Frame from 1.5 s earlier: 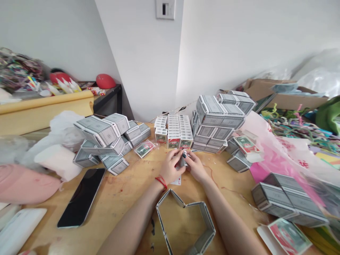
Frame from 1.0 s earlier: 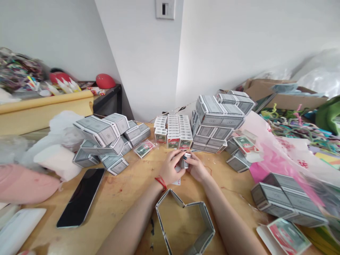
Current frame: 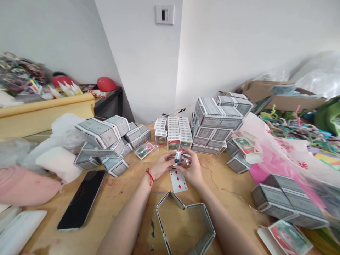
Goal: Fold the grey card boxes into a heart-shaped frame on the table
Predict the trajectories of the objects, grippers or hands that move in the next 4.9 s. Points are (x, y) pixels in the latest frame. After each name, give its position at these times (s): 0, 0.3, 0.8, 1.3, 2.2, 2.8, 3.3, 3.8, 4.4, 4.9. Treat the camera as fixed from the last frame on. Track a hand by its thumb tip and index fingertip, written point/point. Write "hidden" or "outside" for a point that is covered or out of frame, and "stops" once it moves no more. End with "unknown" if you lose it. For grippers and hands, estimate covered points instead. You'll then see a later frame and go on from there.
left hand: (177, 161)/(179, 154) (179, 166)/(180, 153) (182, 171)/(182, 155) (178, 165)/(180, 150) (177, 168)/(182, 153) (176, 162)/(177, 148) (178, 164)/(179, 150) (174, 157)/(174, 155) stops
right hand: (177, 167)/(184, 151) (183, 161)/(186, 150) (185, 162)/(186, 146) (184, 158)/(179, 160) (182, 160)/(184, 168) (180, 162)/(177, 155) (181, 162)/(178, 158) (184, 159)/(182, 155) (180, 161)/(181, 152) (175, 166)/(180, 152)

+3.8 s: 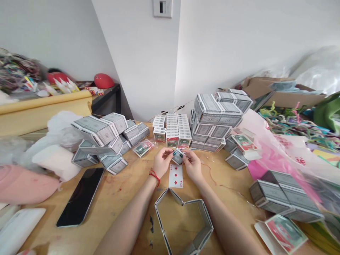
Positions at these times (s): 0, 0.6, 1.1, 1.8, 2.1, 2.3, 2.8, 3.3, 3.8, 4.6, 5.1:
left hand: (173, 154)/(173, 152) (172, 155)/(174, 149) (174, 155)/(174, 150) (174, 155)/(174, 151) (173, 154)/(173, 155) (173, 154)/(172, 157) (173, 154)/(174, 157) (174, 152)/(173, 159) (178, 155)/(175, 160) (174, 153)/(174, 162) (176, 154)/(175, 163)
right hand: (182, 156)/(181, 153) (179, 159)/(179, 150) (174, 164)/(178, 150) (173, 166)/(176, 152) (178, 159)/(179, 152) (178, 159)/(179, 158) (180, 155)/(180, 161) (182, 154)/(181, 164) (181, 155)/(180, 164) (182, 154)/(181, 164) (183, 153)/(183, 162)

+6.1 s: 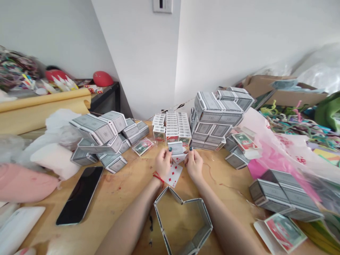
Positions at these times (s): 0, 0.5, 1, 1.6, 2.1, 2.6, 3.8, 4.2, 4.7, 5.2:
folded grey playing-card piece: (175, 148) (163, 155) (165, 154) hidden hidden hidden hidden hidden hidden (170, 161)
red diamonds playing card with many pips: (180, 158) (179, 154) (185, 151) (192, 150) (192, 150) (188, 151) (194, 150) (191, 150) (193, 148) (182, 151)
red diamonds playing card with few pips: hidden hidden (175, 162) (176, 156) stops
left hand: (171, 150)/(169, 158) (158, 150)/(155, 153) (167, 152)/(166, 152) (179, 163)/(177, 151) (180, 162)/(174, 149) (179, 163)/(176, 151) (181, 163)/(174, 152) (181, 163)/(174, 151) (173, 153)/(173, 153) (170, 150)/(169, 152)
right hand: (191, 150)/(186, 157) (177, 159)/(187, 151) (185, 156)/(190, 146) (196, 152)/(196, 147) (195, 153)/(196, 150) (190, 151)/(191, 153) (198, 152)/(200, 151) (194, 151)/(197, 152) (196, 150)/(198, 150) (183, 153)/(180, 154)

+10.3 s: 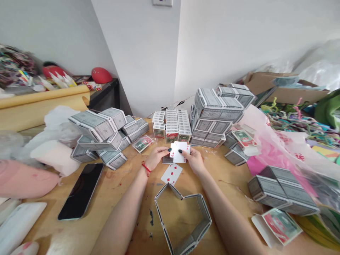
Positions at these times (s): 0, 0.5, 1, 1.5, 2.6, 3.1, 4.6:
left hand: (171, 151)/(173, 154) (174, 153)/(176, 153) (177, 156)/(176, 155) (177, 154)/(175, 156) (176, 153)/(170, 156) (175, 151)/(169, 155) (171, 148)/(169, 153)
right hand: (181, 152)/(180, 151) (182, 152)/(180, 150) (180, 154)/(179, 153) (180, 154)/(179, 152) (178, 153)/(177, 152) (179, 153)/(177, 152) (177, 154)/(178, 157)

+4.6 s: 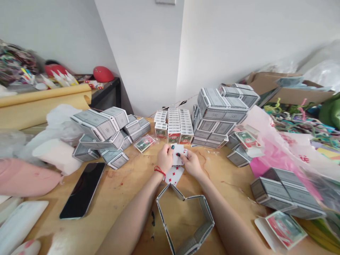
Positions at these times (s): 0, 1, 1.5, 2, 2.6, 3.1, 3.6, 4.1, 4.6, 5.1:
red diamonds playing card with many pips: (184, 152) (188, 151) (188, 151) (192, 150) (190, 151) (190, 149) (189, 149) (189, 150) (187, 149) (187, 149)
red diamonds playing card with few pips: (178, 154) (181, 152) (181, 153) (185, 150) (181, 151) (181, 150) (181, 151) (181, 152) (179, 149) (179, 149)
left hand: (173, 148)/(171, 154) (176, 148)/(175, 155) (176, 148)/(175, 158) (179, 151)/(175, 158) (179, 149)/(177, 152) (178, 149)/(176, 153) (178, 149)/(176, 153) (177, 149)/(175, 153) (175, 148)/(174, 152) (174, 148)/(174, 151)
right hand: (179, 155)/(180, 158) (182, 152)/(182, 154) (182, 153)/(182, 155) (186, 150)/(186, 155) (184, 151)/(183, 155) (184, 150)/(184, 155) (184, 151)/(183, 155) (183, 152)/(182, 154) (185, 151)/(182, 151) (185, 152)/(181, 150)

